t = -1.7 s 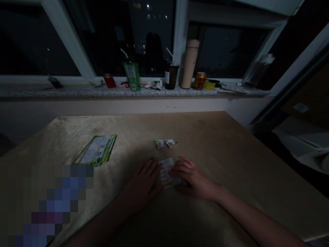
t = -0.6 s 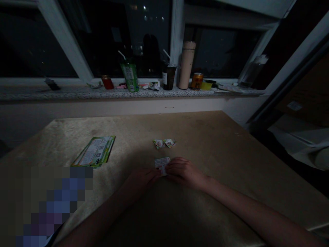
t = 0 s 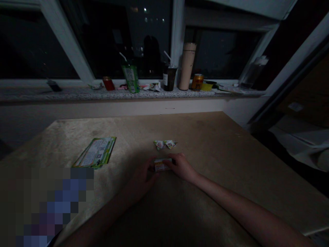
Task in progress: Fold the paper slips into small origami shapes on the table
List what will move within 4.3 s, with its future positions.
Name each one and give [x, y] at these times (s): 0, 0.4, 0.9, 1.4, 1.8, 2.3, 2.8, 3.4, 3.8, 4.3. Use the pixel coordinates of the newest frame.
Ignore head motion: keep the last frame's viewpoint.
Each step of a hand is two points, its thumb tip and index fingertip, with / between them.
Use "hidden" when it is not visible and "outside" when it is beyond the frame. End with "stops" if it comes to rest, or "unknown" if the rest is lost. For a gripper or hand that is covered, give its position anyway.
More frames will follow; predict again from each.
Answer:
left hand: [157, 173]/[156, 159] [159, 179]/[161, 173] [158, 181]/[164, 172] [166, 196]/[169, 173] [166, 196]/[169, 173] [166, 197]/[169, 173] [166, 198]/[169, 171] stops
right hand: [164, 161]/[165, 163] [167, 162]/[169, 161] [168, 163]/[169, 161] stops

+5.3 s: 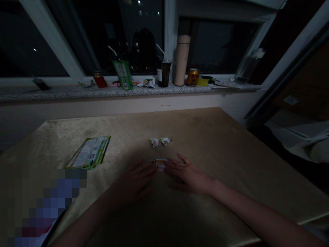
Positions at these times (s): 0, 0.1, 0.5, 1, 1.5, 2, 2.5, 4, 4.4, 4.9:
white printed paper slip: [162, 165] [162, 165] [159, 161] [157, 160] [158, 159] [159, 159] [159, 160] [156, 160] [156, 163] [158, 165]
left hand: [153, 192]/[160, 174] [152, 192]/[160, 174] [151, 185]/[156, 168] [153, 184]/[155, 166] [151, 181]/[156, 166] [150, 180]/[156, 166] [149, 178]/[156, 168] [148, 174]/[150, 156] [149, 174]/[157, 163] [151, 183]/[157, 168]
right hand: [172, 187]/[163, 172] [172, 188]/[163, 172] [165, 184]/[157, 167] [159, 178]/[156, 168] [164, 174]/[158, 166] [170, 170]/[165, 166] [170, 169]/[164, 166] [155, 168]/[153, 153] [158, 166]/[156, 164] [164, 179]/[159, 170]

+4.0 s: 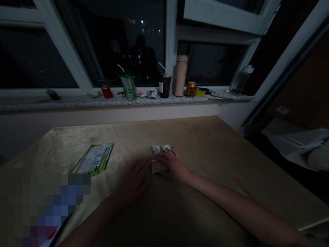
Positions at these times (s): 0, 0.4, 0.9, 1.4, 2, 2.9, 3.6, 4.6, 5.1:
left hand: [150, 180]/[152, 162] [151, 180]/[159, 169] [153, 189]/[159, 174] [154, 198]/[161, 176] [154, 204]/[160, 175] [155, 206]/[161, 175] [155, 206]/[160, 175] stops
right hand: [157, 174]/[155, 159] [160, 172]/[158, 170] [165, 185]/[161, 177] [166, 185]/[164, 180] [165, 179]/[166, 179] [163, 167]/[165, 170] [164, 170]/[168, 172] [164, 168]/[168, 170] [164, 167]/[168, 170]

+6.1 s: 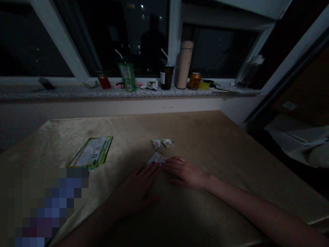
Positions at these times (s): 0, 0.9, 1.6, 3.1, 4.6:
left hand: [159, 198]/[162, 169] [154, 197]/[161, 170] [155, 191]/[160, 170] [158, 190]/[162, 170] [157, 178]/[163, 169]
right hand: [169, 183]/[160, 170] [168, 182]/[160, 170] [169, 180]/[162, 169] [174, 175]/[165, 170] [169, 171]/[164, 170]

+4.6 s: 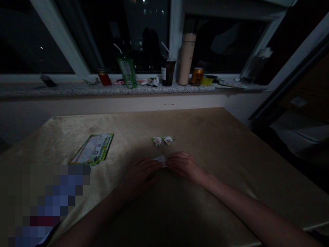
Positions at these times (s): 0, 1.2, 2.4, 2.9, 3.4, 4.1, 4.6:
white printed paper slip: [161, 162] [164, 168] [164, 168] [164, 164] [162, 163] stops
left hand: [158, 175]/[164, 166] [158, 179]/[165, 174] [162, 182]/[162, 173] [161, 171]/[162, 165] [158, 166]/[157, 154] [167, 191]/[170, 169] [167, 192]/[168, 168]
right hand: [169, 169]/[165, 168] [168, 174]/[167, 170] [168, 174]/[174, 170] [167, 170]/[172, 168] [166, 166]/[170, 165] stops

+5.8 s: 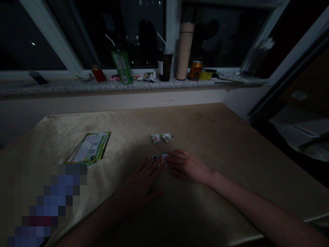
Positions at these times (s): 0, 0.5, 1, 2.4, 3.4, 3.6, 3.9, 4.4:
white printed paper slip: [161, 158] [162, 159] [162, 159] [161, 161] [160, 162] [159, 162] [162, 163] [161, 167]
left hand: [163, 192]/[166, 165] [159, 188]/[165, 163] [162, 195]/[165, 164] [157, 198]/[157, 170] [159, 168]/[160, 163] [156, 164]/[154, 160] [157, 168]/[157, 165] [149, 164]/[158, 163]
right hand: [171, 173]/[164, 168] [173, 171]/[164, 166] [171, 176]/[165, 170] [174, 170]/[168, 170] [168, 175]/[160, 164] [167, 170]/[161, 165] [169, 166]/[164, 162] [169, 173]/[166, 173]

